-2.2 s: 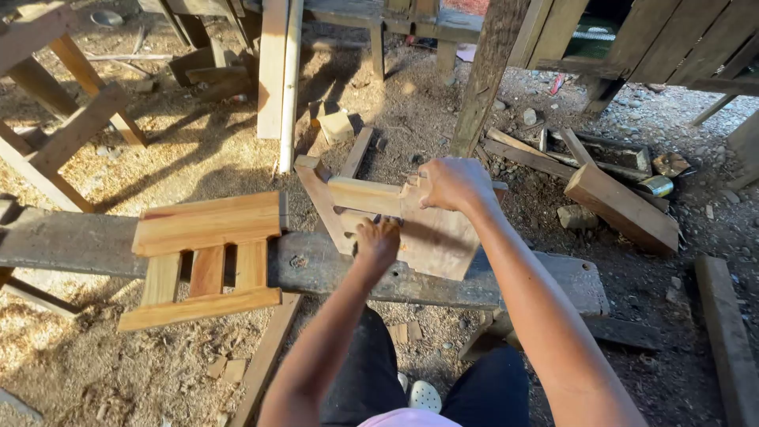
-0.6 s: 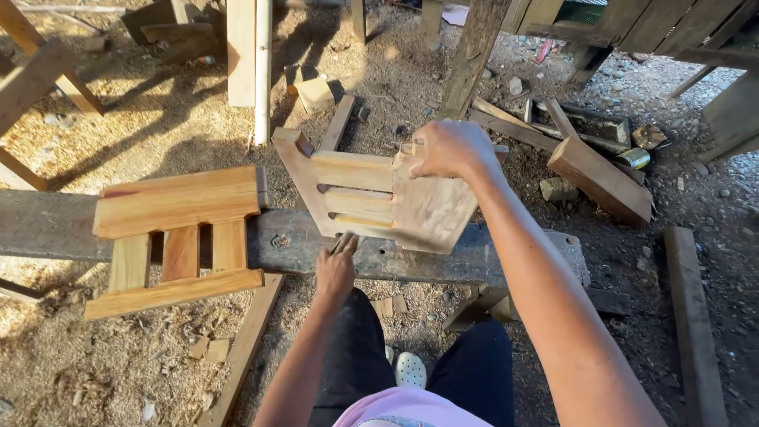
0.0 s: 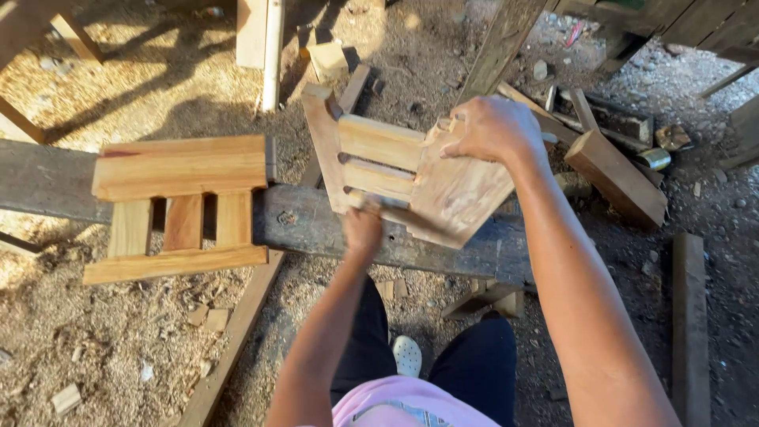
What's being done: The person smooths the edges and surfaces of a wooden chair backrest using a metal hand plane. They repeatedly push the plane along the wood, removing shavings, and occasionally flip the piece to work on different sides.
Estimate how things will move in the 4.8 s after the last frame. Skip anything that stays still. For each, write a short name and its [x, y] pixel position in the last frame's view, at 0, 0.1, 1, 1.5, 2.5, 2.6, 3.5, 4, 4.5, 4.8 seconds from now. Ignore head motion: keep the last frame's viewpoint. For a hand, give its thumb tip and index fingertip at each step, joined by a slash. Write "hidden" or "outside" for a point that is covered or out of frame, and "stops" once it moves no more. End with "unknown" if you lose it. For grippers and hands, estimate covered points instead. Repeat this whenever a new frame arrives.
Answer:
dark gray folded sandpaper: [369, 206] [394, 211] [387, 206] [361, 197] [360, 199] [350, 198] [354, 200] [362, 199] [392, 209] [355, 200]
left hand: [371, 204]/[362, 213] [393, 226]/[399, 208] [393, 213]/[389, 203] [371, 211]/[372, 204] [369, 211]/[369, 200] [357, 210]/[354, 201] [362, 215]/[361, 212] [377, 211]/[374, 211] [392, 224]/[390, 216] [353, 216]/[357, 210]
right hand: [440, 163]/[455, 116] [438, 169]/[450, 123] [441, 172]/[449, 126] [438, 171]/[447, 129] [439, 171]/[450, 135] [439, 170]/[454, 140] stops

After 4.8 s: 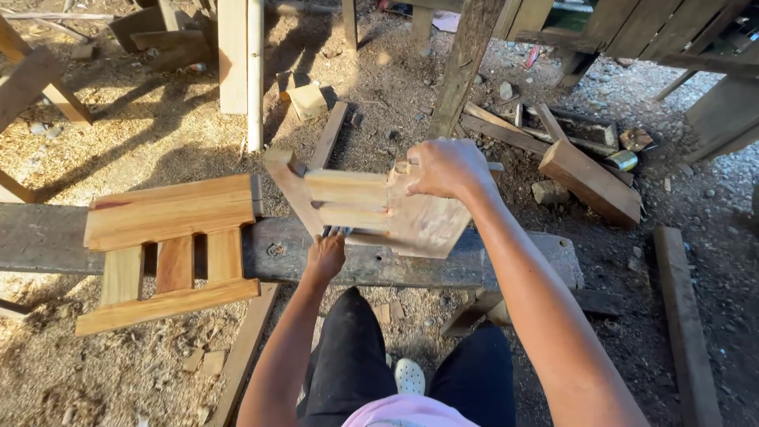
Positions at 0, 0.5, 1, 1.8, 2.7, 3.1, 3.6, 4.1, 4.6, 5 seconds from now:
pale unfinished wooden chair backrest: [381, 202] [384, 204] [385, 201] [383, 190] [393, 190] stops
dark gray folded sandpaper: [337, 231] [338, 234] [340, 233] [372, 233] [384, 227] [363, 223] [359, 223] [348, 221] stops
left hand: [336, 246]/[340, 241] [342, 246]/[344, 241] [351, 244]/[349, 240] [371, 260]/[369, 231] [387, 247]/[386, 228] [372, 232]/[371, 233] [371, 233]/[370, 226] [360, 231]/[360, 226] [369, 232]/[370, 225] [358, 232]/[359, 223]
right hand: [407, 199]/[414, 167] [409, 195]/[410, 155] [414, 192]/[414, 150] [416, 174]/[417, 135] [423, 177]/[425, 138] stops

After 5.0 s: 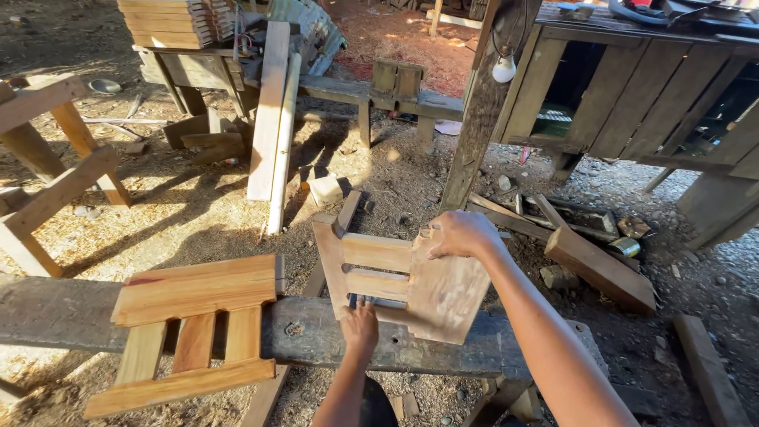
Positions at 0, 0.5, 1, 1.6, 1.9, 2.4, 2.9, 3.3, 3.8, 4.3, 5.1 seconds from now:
dark gray folded sandpaper: [361, 301] [362, 301] [393, 309] [379, 306] [397, 309] [395, 310] [368, 303] [381, 308] [356, 305] [359, 303] [44, 274]
left hand: [367, 314]/[367, 305] [372, 304]/[371, 309] [393, 318]/[391, 317] [385, 312]/[382, 317] [396, 323]/[397, 301] [401, 324]/[399, 304] [373, 321]/[369, 294] [373, 338]/[376, 305] [360, 317]/[348, 303] [356, 334]/[360, 307] [50, 323]/[10, 307]

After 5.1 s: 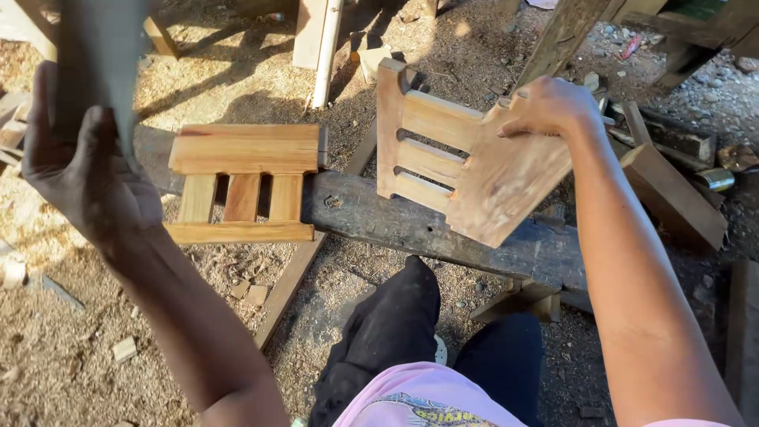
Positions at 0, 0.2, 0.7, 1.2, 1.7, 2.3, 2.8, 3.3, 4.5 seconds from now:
pale unfinished wooden chair backrest: [463, 152] [463, 160] [463, 154] [482, 161] [478, 172] [475, 175] [472, 176] [476, 188] [449, 163]
dark gray folded sandpaper: [101, 65] [272, 162] [302, 242] [314, 207] [341, 153] [340, 170] [344, 141] [362, 130] [497, 88]
left hand: [115, 119]/[77, 95] [286, 181]/[286, 173] [289, 251]/[284, 250] [312, 230]/[315, 216] [344, 169]/[349, 157] [335, 174]/[338, 166] [341, 138]/[349, 129] [360, 132]/[377, 130] [477, 86]/[469, 93]
right hand: [498, 140]/[522, 98] [497, 146]/[520, 110] [493, 139]/[525, 98] [520, 160]/[539, 121] [508, 165]/[522, 132] [502, 167]/[520, 137] [503, 170]/[519, 138] [519, 187]/[538, 154] [507, 214]/[515, 202]

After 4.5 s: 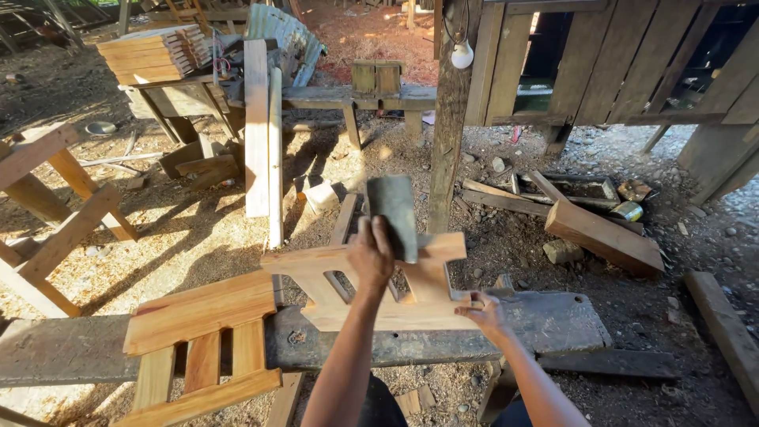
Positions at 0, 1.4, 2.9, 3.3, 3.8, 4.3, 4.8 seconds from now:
pale unfinished wooden chair backrest: [377, 285] [397, 297] [391, 303] stops
dark gray folded sandpaper: [393, 216] [447, 233] [454, 235] [455, 229] [456, 231] [451, 228] [439, 254]
left hand: [375, 219]/[373, 224] [433, 233]/[427, 240] [438, 236]/[429, 238] [473, 268]/[444, 212] [470, 272]/[448, 217] [444, 253]/[445, 232] [452, 259]/[452, 261]
right hand: [453, 312]/[458, 297] [423, 350]/[428, 307] [464, 218]/[464, 214] [460, 219]/[459, 218] [462, 219]/[465, 222] [471, 213]/[464, 207] [451, 228]/[453, 222]

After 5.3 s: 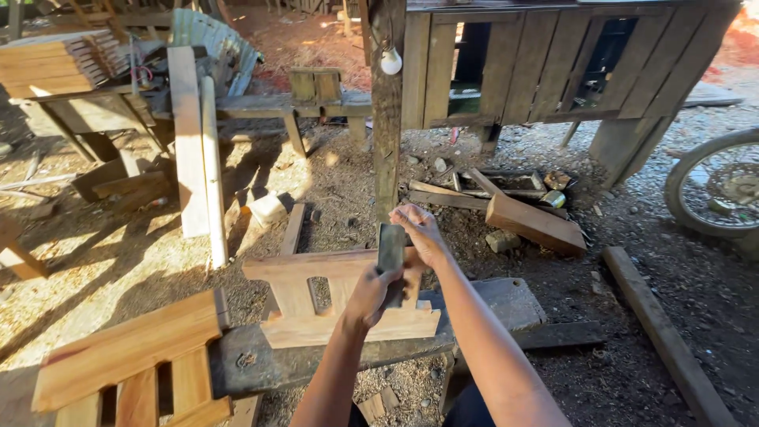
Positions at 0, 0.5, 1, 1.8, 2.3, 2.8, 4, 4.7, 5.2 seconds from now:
pale unfinished wooden chair backrest: [345, 297] [344, 278] [333, 290] [340, 286] [343, 286] [347, 286] [345, 282] [351, 286] [352, 284]
dark gray folded sandpaper: [391, 259] [286, 342] [304, 338] [282, 314] [284, 302] [286, 301] [290, 310] [291, 324] [290, 320]
left hand: [399, 269]/[407, 267] [295, 356]/[288, 358] [314, 358]/[304, 335] [286, 320]/[286, 334] [290, 313]/[295, 323] [291, 305]/[293, 321] [295, 314]/[294, 336] [297, 331]/[300, 345] [296, 324]/[302, 341]
right hand: [393, 215]/[393, 217] [353, 257]/[371, 237] [347, 274]/[367, 252] [348, 251]/[376, 259] [351, 248]/[379, 262] [349, 247]/[380, 268] [342, 250]/[369, 258] [351, 238]/[371, 255] [350, 239]/[366, 253]

